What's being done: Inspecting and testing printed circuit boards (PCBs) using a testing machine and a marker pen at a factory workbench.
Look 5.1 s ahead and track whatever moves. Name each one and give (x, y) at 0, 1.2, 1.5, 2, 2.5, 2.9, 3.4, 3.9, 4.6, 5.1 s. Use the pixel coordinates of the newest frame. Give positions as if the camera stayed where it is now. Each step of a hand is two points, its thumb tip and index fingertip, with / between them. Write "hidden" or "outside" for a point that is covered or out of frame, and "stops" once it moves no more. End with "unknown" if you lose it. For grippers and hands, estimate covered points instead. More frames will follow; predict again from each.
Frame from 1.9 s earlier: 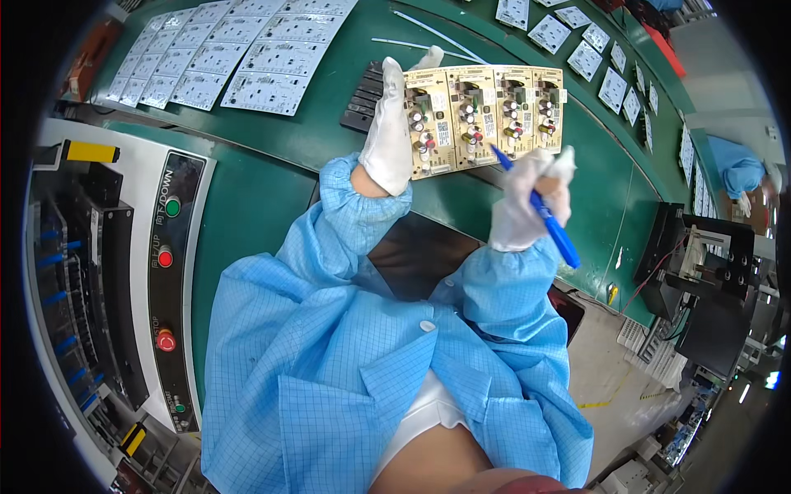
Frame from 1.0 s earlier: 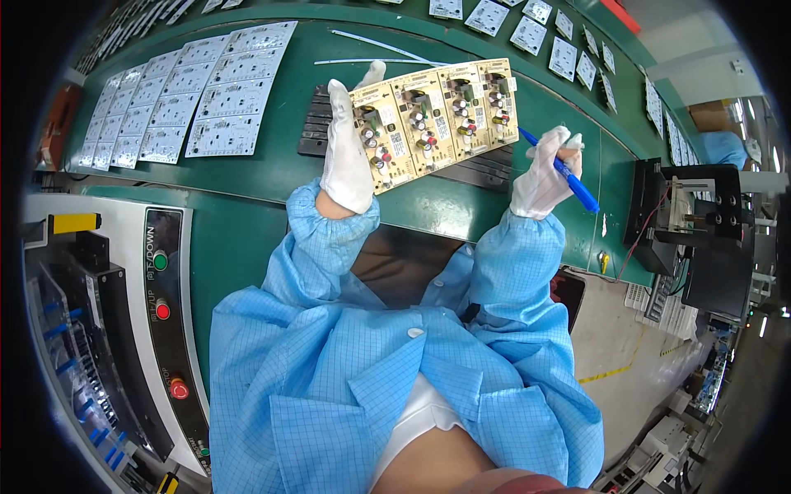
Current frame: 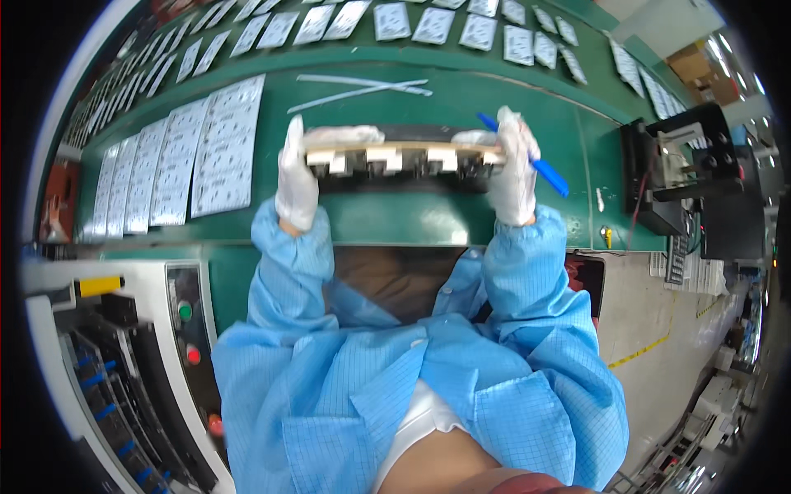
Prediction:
blue marker pen: (529, 157) (383, 205) (393, 207) (412, 210) (539, 211) (500, 159) (484, 163) (447, 166) (491, 91) (628, 157)
four-board PCB panel: (405, 158) (353, 66) (335, 58) (333, 82) (271, 110) (239, 112) (400, 63) (390, 147) hidden hidden
pair of small circuit boards: hidden hidden hidden hidden hidden hidden hidden hidden (301, 132) (472, 29)
pair of small circuit boards: hidden hidden hidden hidden hidden hidden hidden hidden (451, 117) (581, 141)
thin beige PCB edge strip: hidden hidden hidden hidden (487, 170) (435, 100) hidden hidden (398, 179) (398, 179)
left hand: (292, 124)/(337, 130) (331, 121)/(322, 92) (293, 134)/(315, 106) (295, 135)/(308, 120) (234, 181)/(254, 157) (218, 179)/(236, 152) (379, 155)/(353, 117) (372, 124)/(368, 119) (263, 130)/(276, 97) outside
right hand: (502, 116)/(469, 130) (376, 166)/(383, 164) (370, 187)/(384, 181) (383, 181)/(378, 175) (536, 178)/(523, 174) (508, 127)/(499, 121) (449, 121)/(456, 97) (430, 139)/(431, 123) (466, 79)/(469, 65) (620, 128)/(603, 124)

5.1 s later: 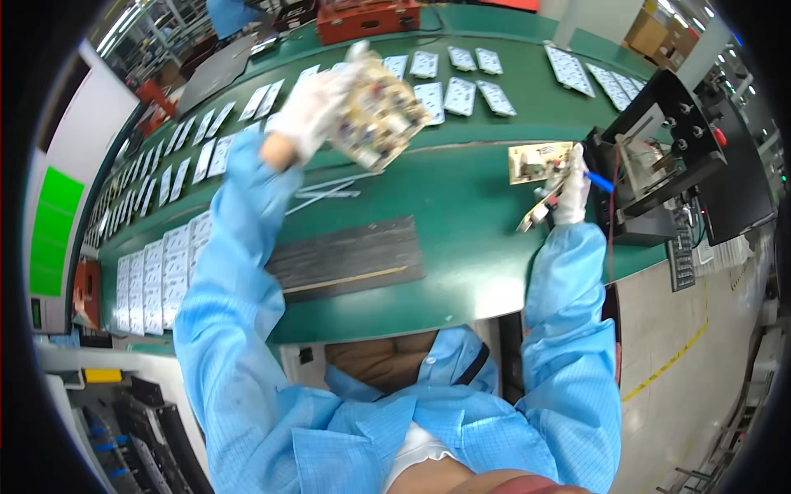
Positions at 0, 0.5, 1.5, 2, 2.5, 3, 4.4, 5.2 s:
blue marker pen: (593, 178) (591, 188) (553, 53) (529, 73) (568, 77) (602, 68) (533, 222) (536, 265)
pair of small circuit boards: (377, 111) (532, 97) (530, 100) (530, 100) (530, 100) (530, 100) (530, 100) hidden
pair of small circuit boards: (541, 177) (563, 202) (523, 59) (511, 52) (526, 66) (526, 66) (526, 66) hidden
thin beige PCB edge strip: (346, 279) (346, 279) (346, 279) (346, 279) (346, 279) (451, 258) hidden hidden
four-board PCB panel: hidden hidden hidden hidden hidden hidden (157, 485) (151, 468)
four-board PCB panel: (569, 69) (569, 69) (569, 69) (569, 69) (570, 66) (592, 53) (491, 211) (512, 200)
left hand: (349, 83)/(360, 75) (554, 114)/(536, 100) (441, 270)/(439, 253) (446, 281)/(439, 268) (454, 287)/(446, 264) (456, 269)/(449, 246) (214, 439)/(189, 427) (159, 483)/(154, 479)
right hand: (575, 149)/(557, 150) (581, 167)/(565, 162) (540, 34)/(549, 45) (518, 60)/(527, 57) (559, 74)/(581, 77) (590, 64)/(596, 73) (520, 207)/(515, 185) (542, 240)/(556, 219)

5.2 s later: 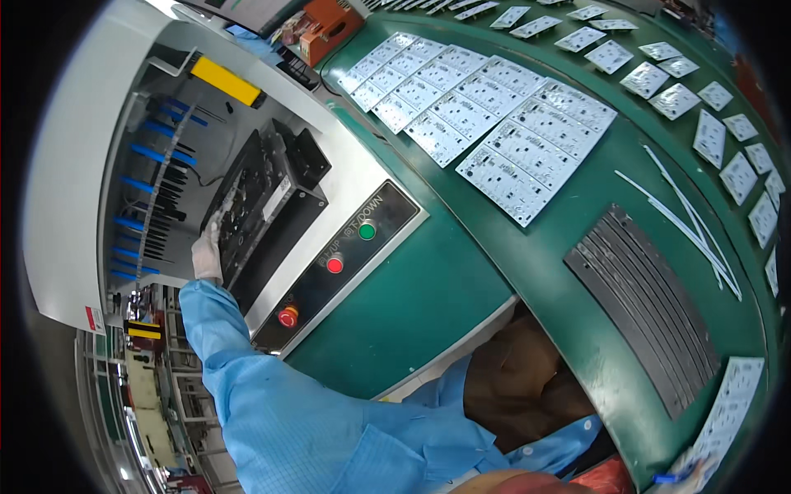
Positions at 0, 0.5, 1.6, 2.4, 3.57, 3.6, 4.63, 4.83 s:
blue marker pen: (674, 477) hidden (264, 196) (251, 224) (370, 379) (373, 378) hidden outside
four-board PCB panel: (232, 207) (213, 235) (331, 333) (331, 333) (369, 320) (373, 320) (725, 361) (722, 366)
four-board PCB panel: (727, 417) hidden (233, 217) (237, 222) (242, 220) (242, 220) hidden hidden
left hand: (223, 223)/(224, 214) (190, 258)/(185, 255) (271, 341)/(267, 329) (262, 345)/(262, 331) (257, 358)/(255, 347) (258, 360)/(253, 348) (694, 273)/(736, 258) (703, 275)/(745, 271)

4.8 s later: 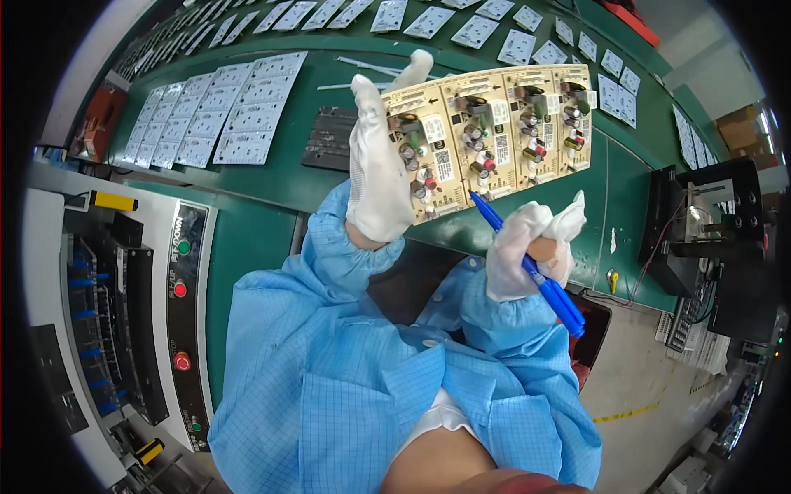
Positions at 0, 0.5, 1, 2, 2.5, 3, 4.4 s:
blue marker pen: (529, 264) (538, 229) (623, 227) (513, 414) (510, 379) (515, 383) (496, 335)
four-board PCB panel: (489, 136) (459, 146) (462, 152) (516, 332) (520, 342) (527, 318) (499, 314)
left hand: (360, 87)/(425, 65) (334, 111)/(401, 83) (348, 115)/(408, 93) (501, 208)/(510, 140) (486, 235)/(536, 236) (510, 243)/(538, 251) (457, 205)/(502, 185)
right hand: (521, 208)/(529, 223) (541, 193)/(548, 175) (633, 183)/(619, 190) (530, 393)/(531, 373) (520, 372)/(508, 367) (529, 374)/(526, 371) (495, 344)/(498, 351)

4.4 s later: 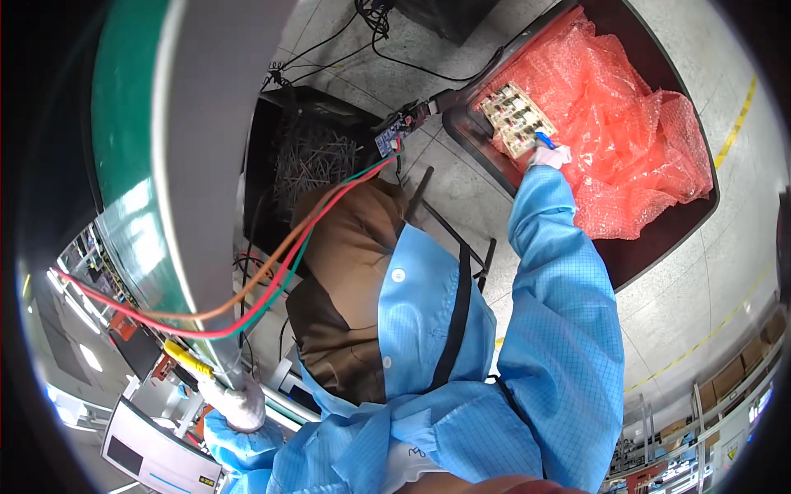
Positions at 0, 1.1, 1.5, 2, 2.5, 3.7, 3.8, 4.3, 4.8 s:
blue marker pen: (545, 140) (562, 146) (551, 140) (592, 174) (302, 482) hidden hidden hidden (149, 338)
four-board PCB panel: hidden hidden hidden hidden hidden hidden hidden (48, 335) (135, 361)
left hand: (224, 362)/(190, 349) (252, 356)/(248, 357) (243, 378)/(209, 361) (255, 376)/(216, 358) (289, 420)/(275, 403) (215, 375)/(195, 345) (209, 374)/(191, 343) (206, 382)/(183, 391) (310, 458)/(297, 463)
right hand: (555, 149)/(567, 151) (545, 139)/(547, 144) (540, 134)/(539, 137) (584, 160)/(586, 159) (279, 479)/(235, 435) unknown

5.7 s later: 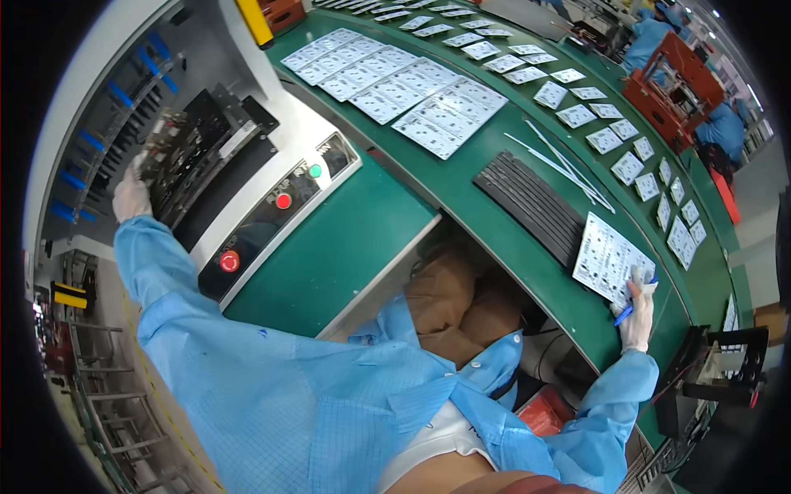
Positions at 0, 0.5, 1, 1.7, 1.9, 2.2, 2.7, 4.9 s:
blue marker pen: (630, 306) (650, 315) (300, 158) (186, 163) (180, 176) (194, 161) (353, 210) (587, 327)
four-board PCB panel: (167, 142) (316, 250) (333, 267) (333, 267) (333, 267) (333, 267) (333, 267) (552, 252)
four-board PCB panel: (612, 261) (651, 246) (246, 138) (189, 161) (190, 163) (176, 170) (179, 169) hidden
left hand: (134, 180)/(137, 160) (294, 271)/(292, 258) (204, 290)/(196, 281) (187, 309)/(187, 298) (186, 311)/(186, 300) (188, 313)/(180, 302) (192, 330)/(183, 322) (492, 198)/(533, 191)
right hand: (628, 295)/(633, 274) (655, 288)/(649, 269) (274, 130)/(274, 117) (171, 166)/(178, 156) (166, 179)/(176, 166) (177, 154)/(183, 145) (346, 197)/(345, 191) (596, 313)/(606, 303)

